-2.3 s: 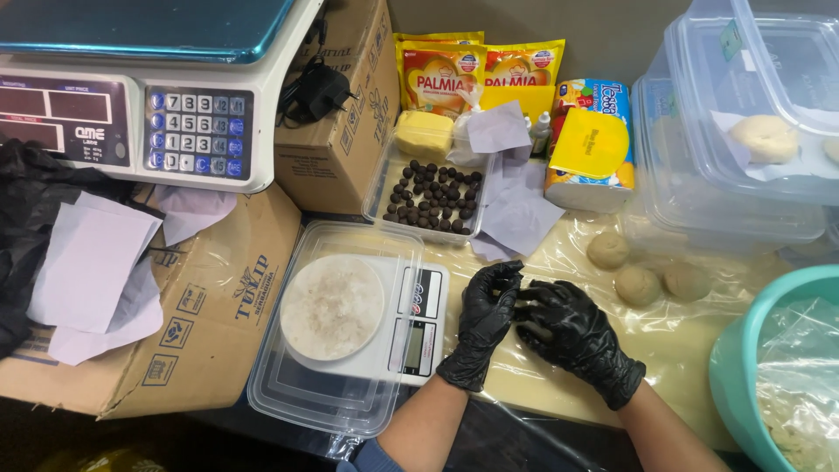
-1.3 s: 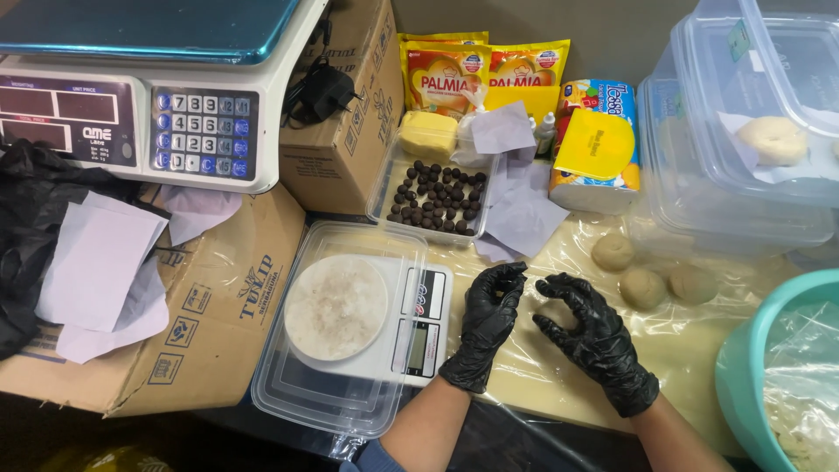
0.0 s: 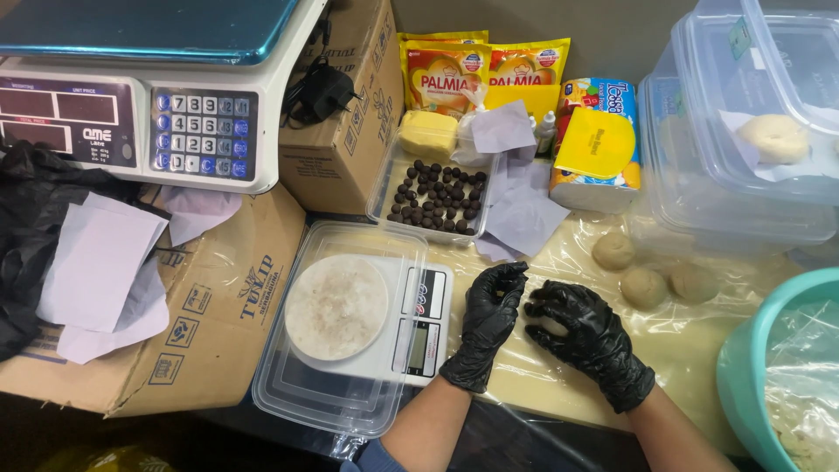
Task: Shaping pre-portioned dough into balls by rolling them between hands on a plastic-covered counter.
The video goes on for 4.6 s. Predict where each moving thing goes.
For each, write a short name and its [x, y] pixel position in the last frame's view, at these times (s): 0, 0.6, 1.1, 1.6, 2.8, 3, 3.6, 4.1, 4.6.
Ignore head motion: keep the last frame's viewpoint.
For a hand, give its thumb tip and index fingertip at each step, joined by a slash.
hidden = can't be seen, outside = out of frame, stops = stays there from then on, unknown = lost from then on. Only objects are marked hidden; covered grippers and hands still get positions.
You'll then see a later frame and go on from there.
right hand: [521, 332]/[524, 314] [523, 331]/[525, 311] [521, 340]/[521, 321] [523, 334]/[524, 319] [530, 328]/[531, 307] [522, 334]/[514, 316] [526, 339]/[526, 324] stops

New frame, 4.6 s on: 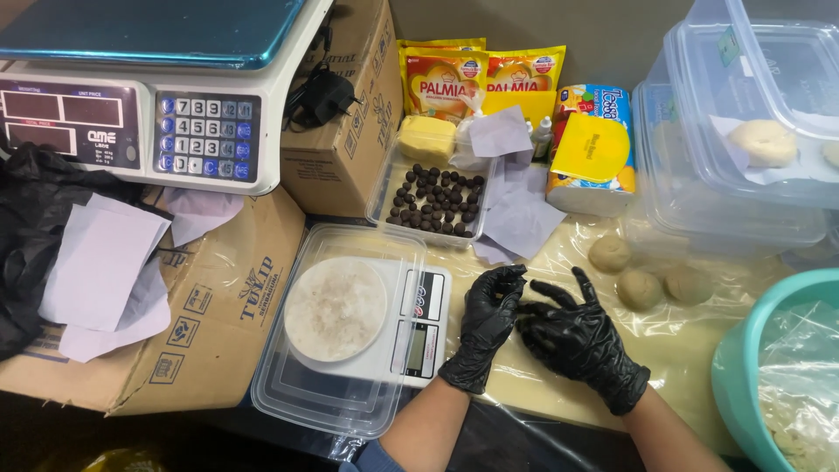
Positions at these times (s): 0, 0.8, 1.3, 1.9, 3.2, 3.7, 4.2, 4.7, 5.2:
right hand: [522, 340]/[521, 328] [525, 331]/[521, 314] [522, 326]/[526, 311] [520, 329]/[523, 316] [516, 337]/[518, 322] [518, 336]/[517, 319] [520, 338]/[521, 326] [514, 340]/[514, 327] [520, 334]/[521, 315]

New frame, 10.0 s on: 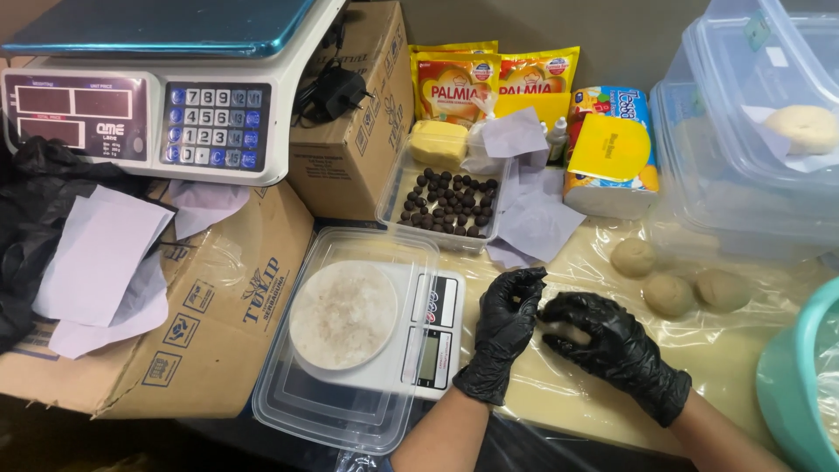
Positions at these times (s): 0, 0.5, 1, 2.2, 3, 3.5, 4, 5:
left hand: [538, 287]/[539, 271] [540, 281]/[538, 265] [541, 282]/[537, 265] [533, 273]/[523, 256] [534, 278]/[529, 263] [533, 277]/[526, 263] stops
right hand: [544, 336]/[540, 316] [574, 317]/[572, 287] [622, 296]/[601, 278] [586, 337]/[583, 317] [628, 371]/[633, 335] [585, 300]/[577, 274] [527, 327]/[530, 310] [543, 347]/[546, 332]

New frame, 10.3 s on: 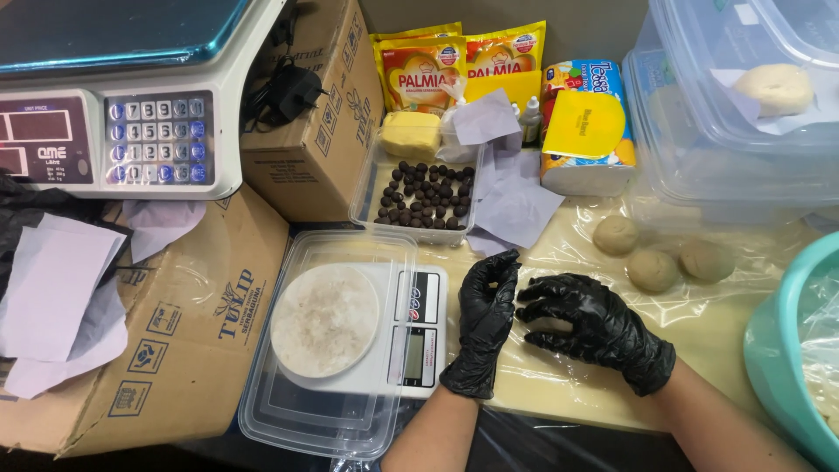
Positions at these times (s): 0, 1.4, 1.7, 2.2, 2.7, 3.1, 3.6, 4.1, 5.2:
beige dough ball: [552, 323] [558, 320] [565, 325] [563, 318] [570, 319] [563, 315] [567, 316] [564, 320] [562, 328]
right hand: [523, 333]/[520, 317] [530, 338]/[528, 317] [539, 347]/[535, 320] [533, 336]/[529, 319] [537, 331]/[532, 310] [536, 330]/[529, 319] [534, 329]/[525, 315] [536, 333]/[530, 313] [538, 337]/[528, 320]

